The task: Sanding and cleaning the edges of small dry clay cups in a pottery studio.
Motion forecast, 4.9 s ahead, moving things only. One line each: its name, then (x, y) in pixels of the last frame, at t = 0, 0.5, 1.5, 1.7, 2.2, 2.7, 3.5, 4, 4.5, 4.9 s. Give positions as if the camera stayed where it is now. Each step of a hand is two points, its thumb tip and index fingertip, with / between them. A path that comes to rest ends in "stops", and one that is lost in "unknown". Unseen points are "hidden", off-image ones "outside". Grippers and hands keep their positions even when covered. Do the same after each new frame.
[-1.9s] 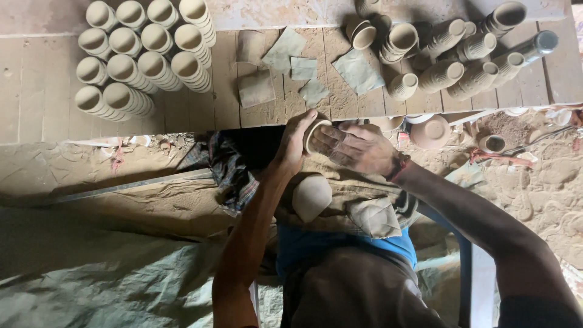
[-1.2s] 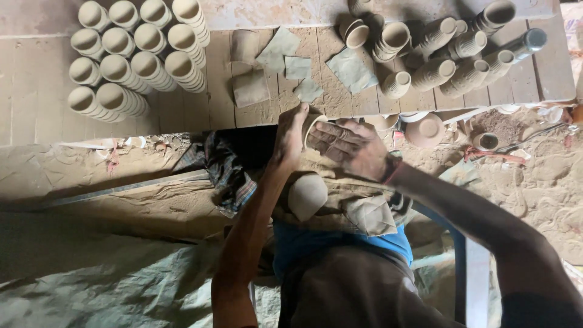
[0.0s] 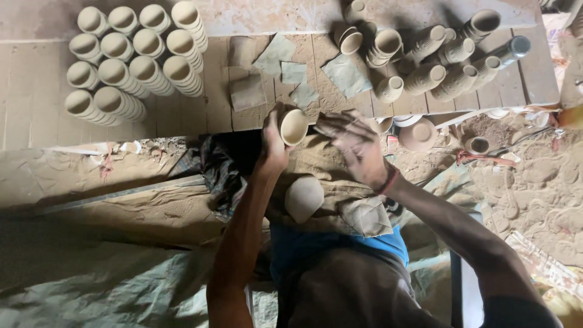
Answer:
small grey-green sandpaper piece: (314, 127) (303, 139) (304, 143) (319, 136) (318, 145) (342, 121) (296, 143) (300, 144) (324, 111) (322, 115)
left hand: (277, 105)/(291, 108) (282, 106)/(302, 114) (281, 108)/(299, 110) (296, 111)/(291, 109) (302, 122)/(300, 114) (272, 109)/(290, 109) (276, 107)/(297, 113) (283, 111)/(301, 117) (277, 106)/(292, 111) (284, 108)/(302, 116)
right hand: (332, 140)/(319, 127) (309, 146)/(299, 146) (313, 145)/(305, 142) (335, 127)/(325, 128) (332, 133)/(321, 128) (354, 130)/(340, 131) (302, 158)/(292, 148) (306, 156)/(299, 146) (337, 129)/(326, 117) (311, 148)/(300, 138)

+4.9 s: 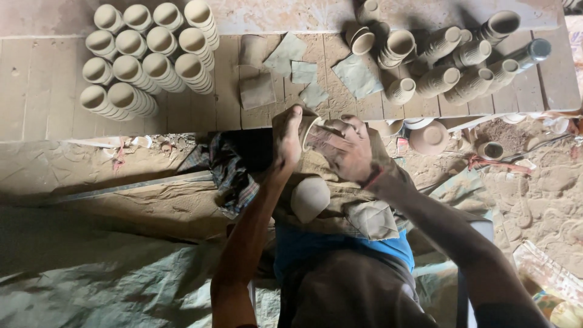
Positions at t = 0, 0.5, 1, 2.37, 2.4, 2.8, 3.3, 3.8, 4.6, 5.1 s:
small beige clay cup: (308, 128) (310, 125) (305, 119) (309, 124) (304, 121) (281, 121) (289, 115) (289, 117) (293, 110) (294, 121)
small grey-green sandpaper piece: (333, 115) (330, 119) (308, 139) (324, 133) (328, 132) (346, 129) stops
left hand: (295, 107)/(312, 115) (297, 104)/(316, 115) (290, 102)/(309, 110) (300, 108)/(304, 108) (292, 105)/(300, 105) (263, 101)/(282, 102) (272, 100)/(287, 97) (272, 97)/(290, 97) (272, 96)/(296, 90) (273, 99)/(298, 102)
right hand: (321, 148)/(309, 137) (325, 151)/(311, 136) (318, 151)/(308, 142) (341, 132)/(328, 134) (348, 133)/(331, 133) (359, 134)/(347, 133) (354, 142)/(342, 145) (353, 140)/(342, 146) (354, 140)/(344, 147) (356, 139)/(350, 149)

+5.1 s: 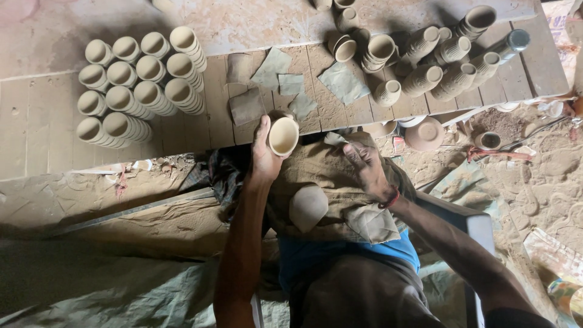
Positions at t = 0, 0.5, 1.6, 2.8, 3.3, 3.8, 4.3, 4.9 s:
small beige clay cup: (282, 137) (289, 146) (280, 140) (283, 141) (284, 142) (297, 148) (298, 146) (291, 137)
small grey-green sandpaper piece: (334, 139) (314, 140) hidden (501, 78) (440, 100) hidden hidden (322, 139)
left hand: (260, 119)/(285, 119) (274, 126)/(295, 128) (269, 119)/(286, 123) (262, 120)/(281, 124) (267, 122)/(285, 127) (283, 126)/(301, 132) (280, 121)/(301, 129) (284, 123)/(288, 123)
right hand: (346, 148)/(342, 158) (325, 157)/(306, 151) (299, 167)/(291, 152) (497, 113)/(467, 100) (444, 146)/(443, 123) (324, 161)/(304, 151) (322, 159)/(299, 151) (337, 144)/(327, 143)

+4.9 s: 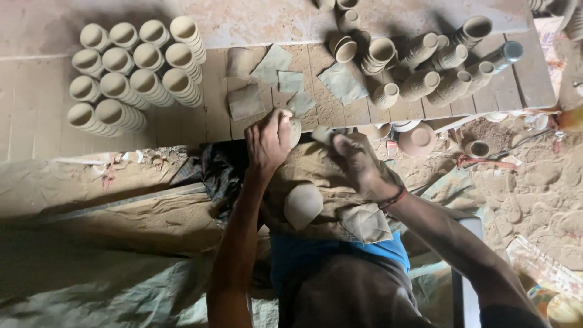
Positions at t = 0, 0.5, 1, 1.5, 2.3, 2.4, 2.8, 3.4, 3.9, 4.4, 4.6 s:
small beige clay cup: (292, 130) (278, 131) (295, 139) (289, 137) (274, 127) (269, 128) (286, 122) (322, 143) (298, 135) (293, 140) (295, 141)
small grey-green sandpaper piece: (322, 135) (329, 148) (313, 152) (295, 157) (335, 122) (336, 121) (339, 125) (327, 125) (366, 105) (470, 94) (531, 87)
left hand: (286, 116)/(290, 116) (256, 113)/(276, 110) (285, 121)/(300, 122) (271, 116)/(292, 119) (270, 115)/(277, 114) (255, 113)/(269, 112) (279, 109)/(281, 110) (324, 133)/(322, 130) (276, 119)/(295, 114) (266, 133)/(289, 118) (271, 122)/(296, 121)
right hand: (338, 140)/(327, 139) (336, 167)/(327, 152) (321, 153)/(302, 145) (304, 160)/(289, 150) (348, 130)/(334, 133) (350, 130)/(337, 134) (351, 129)/(336, 131) (338, 127)/(327, 123) (386, 114)/(374, 107) unknown

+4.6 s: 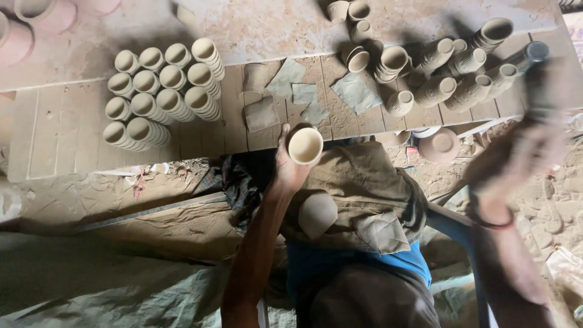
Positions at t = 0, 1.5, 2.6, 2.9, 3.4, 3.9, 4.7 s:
small beige clay cup: (304, 146) (317, 150) (307, 147) (315, 149) (316, 150) (311, 150) (308, 144)
small grey-green sandpaper piece: (544, 80) hidden (325, 145) (327, 141) (321, 153) (315, 162) (325, 150)
left hand: (281, 129)/(305, 127) (302, 131)/(319, 140) (292, 125)/(314, 136) (302, 129)/(319, 136) (309, 135)/(322, 141) (304, 135)/(316, 137) (313, 136)/(308, 132)
right hand: (500, 133)/(487, 136) (322, 171)/(312, 157) (340, 162)/(324, 150) (333, 171)/(313, 159) (338, 175)/(317, 158) (322, 178)/(321, 188) (340, 152)/(327, 153)

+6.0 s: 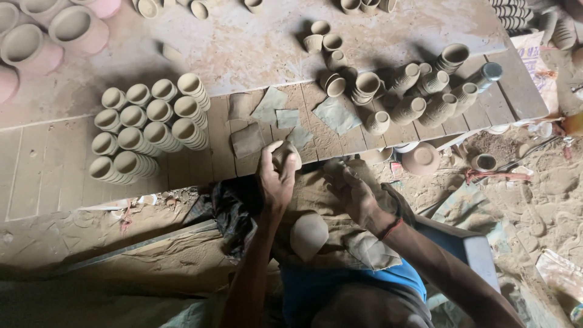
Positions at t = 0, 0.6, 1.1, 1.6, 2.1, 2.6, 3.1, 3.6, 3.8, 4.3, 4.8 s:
small beige clay cup: (285, 157) (291, 152) (279, 162) (287, 165) (295, 161) (299, 174) (298, 173) (294, 179) (294, 175) (291, 177) (287, 174)
small grey-green sandpaper piece: (333, 169) (352, 156) (360, 154) (361, 155) (362, 155) (315, 158) (306, 172) (299, 185) (296, 189) (309, 181) (322, 173)
left hand: (292, 154)/(285, 145) (288, 157)/(287, 140) (256, 160)/(281, 147) (263, 168)/(288, 150) (274, 160)/(298, 155) (282, 159)/(299, 158) (283, 157)/(298, 160) (284, 161)/(295, 162) (287, 161)/(296, 162) (281, 161)/(294, 163) (275, 161)/(280, 155)
right hand: (344, 168)/(332, 165) (367, 155)/(353, 153) (376, 155)/(365, 152) (377, 159)/(365, 156) (377, 156)/(364, 151) (329, 177)/(315, 167) (310, 197)/(295, 183) (318, 198)/(297, 186) (305, 196)/(298, 194) (315, 196)/(296, 187) (339, 173)/(321, 179)

